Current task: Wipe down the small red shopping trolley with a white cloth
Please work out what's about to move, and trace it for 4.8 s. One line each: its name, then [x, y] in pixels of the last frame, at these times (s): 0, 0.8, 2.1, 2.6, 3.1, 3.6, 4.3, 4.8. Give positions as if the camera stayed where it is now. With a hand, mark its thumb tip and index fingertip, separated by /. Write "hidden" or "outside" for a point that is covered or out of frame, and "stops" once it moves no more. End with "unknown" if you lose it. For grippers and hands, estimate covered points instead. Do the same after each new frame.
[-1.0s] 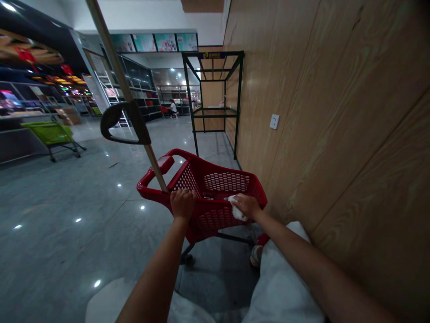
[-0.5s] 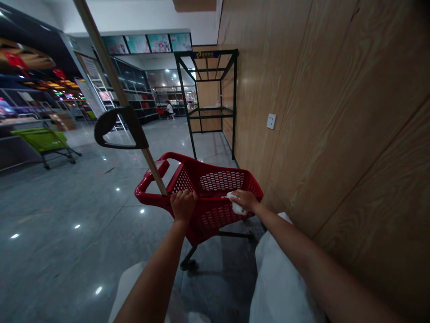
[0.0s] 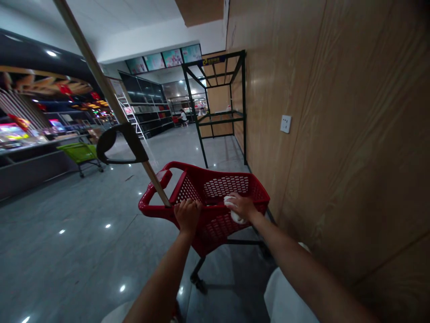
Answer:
white cloth: [234, 210] [234, 211] [219, 210] [206, 213] [228, 211] [213, 213] [210, 216] [242, 212]
right hand: [226, 207]/[224, 203] [222, 202]/[226, 203] [216, 208]/[215, 201] [201, 208]/[198, 201] [225, 206]/[226, 201] [209, 208]/[208, 204] [206, 210]/[203, 203] [238, 210]/[234, 202]

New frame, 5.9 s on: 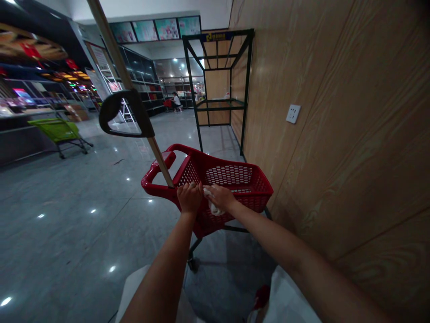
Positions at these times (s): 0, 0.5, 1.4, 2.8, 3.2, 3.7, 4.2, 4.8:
white cloth: [213, 203] [252, 201] [256, 205] [210, 208] [247, 206] [209, 208] [256, 204] [211, 210]
right hand: [208, 195]/[206, 187] [246, 197]/[246, 191] [249, 198]/[247, 195] [205, 198]/[203, 192] [239, 198]/[237, 196] [207, 196]/[205, 195] [251, 198]/[247, 195] [204, 197]/[205, 197]

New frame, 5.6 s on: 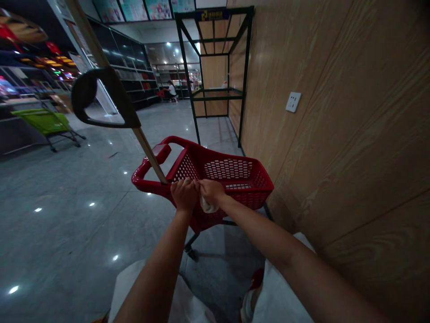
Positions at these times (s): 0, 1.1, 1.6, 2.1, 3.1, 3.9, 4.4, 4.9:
white cloth: [207, 202] [208, 203] [249, 200] [216, 202] [219, 202] [209, 204] [247, 203] [223, 204]
right hand: [199, 186]/[198, 187] [202, 194]/[199, 189] [242, 192]/[238, 186] [210, 192]/[209, 191] [212, 193]/[216, 192] [203, 192]/[204, 191] [238, 194]/[236, 189] [216, 194]/[215, 191]

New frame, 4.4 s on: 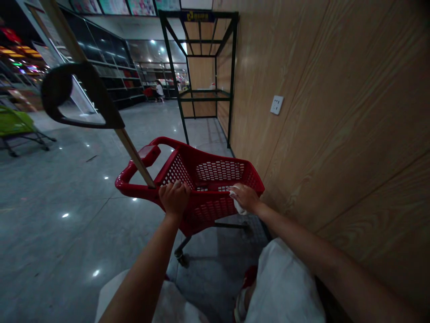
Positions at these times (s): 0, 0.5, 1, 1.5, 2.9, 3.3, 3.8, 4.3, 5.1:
small red shopping trolley: [195, 186] [195, 185] [195, 186] [195, 186] [196, 183] [196, 184] [196, 179] [195, 178] [201, 170]
white cloth: [238, 203] [214, 206] [220, 204] [225, 203] [208, 208] [241, 201] [205, 198] [242, 200] [231, 200]
left hand: [185, 184]/[186, 194] [184, 185]/[183, 194] [186, 184]/[187, 194] [184, 186]/[183, 194] [202, 193]/[201, 192] [197, 190]/[194, 190] [196, 186]/[193, 185] [193, 185]/[190, 183] [222, 190]/[221, 188]
right hand: [229, 194]/[226, 190] [207, 195]/[205, 192] [214, 195]/[211, 189] [220, 196]/[218, 193] [204, 194]/[200, 189] [236, 193]/[233, 190] [204, 189]/[201, 185] [237, 194]/[234, 190] [228, 199]/[222, 192]

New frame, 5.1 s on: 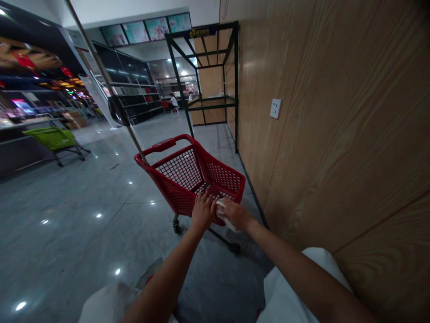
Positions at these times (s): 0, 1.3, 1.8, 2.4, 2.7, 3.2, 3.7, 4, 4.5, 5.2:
small red shopping trolley: [193, 181] [192, 181] [192, 182] [190, 183] [191, 182] [187, 183] [182, 179] [182, 177] [184, 178] [186, 180]
white cloth: [224, 214] [221, 208] [221, 210] [223, 211] [225, 213] [222, 207] [214, 206] [202, 210] [206, 209] [222, 203]
left hand: [214, 202]/[214, 199] [214, 211]/[216, 212] [215, 212]/[216, 212] [223, 226]/[216, 217] [217, 221]/[215, 215] [215, 221]/[210, 216] [198, 222]/[196, 215] [197, 219]/[195, 212] [203, 217]/[201, 211] [205, 224]/[201, 219]
right hand: [221, 212]/[215, 204] [224, 213]/[215, 207] [224, 216]/[214, 209] [228, 216]/[218, 209] [225, 216]/[216, 210] [224, 213]/[214, 206] [211, 213]/[204, 206] [205, 215]/[197, 209] [209, 213]/[200, 208] [226, 207]/[216, 203]

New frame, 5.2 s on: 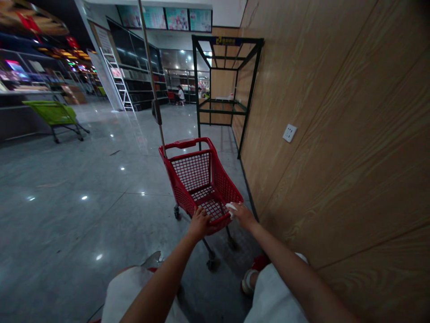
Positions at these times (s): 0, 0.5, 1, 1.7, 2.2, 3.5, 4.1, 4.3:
small red shopping trolley: [201, 184] [199, 191] [199, 193] [211, 190] [215, 190] stops
white cloth: [231, 209] [215, 221] [207, 209] [213, 221] [227, 209] [222, 215] [227, 210] [219, 207]
left hand: [216, 226]/[211, 221] [185, 229]/[182, 225] [201, 233]/[199, 220] [210, 223]/[206, 225] [211, 225]/[208, 223] [210, 226]/[207, 228] stops
right hand: [234, 214]/[225, 209] [214, 224]/[208, 220] [209, 212]/[201, 208] [212, 216]/[203, 211] [206, 220]/[207, 218] [218, 209]/[217, 209] [222, 205]/[222, 204] [214, 212]/[216, 214]

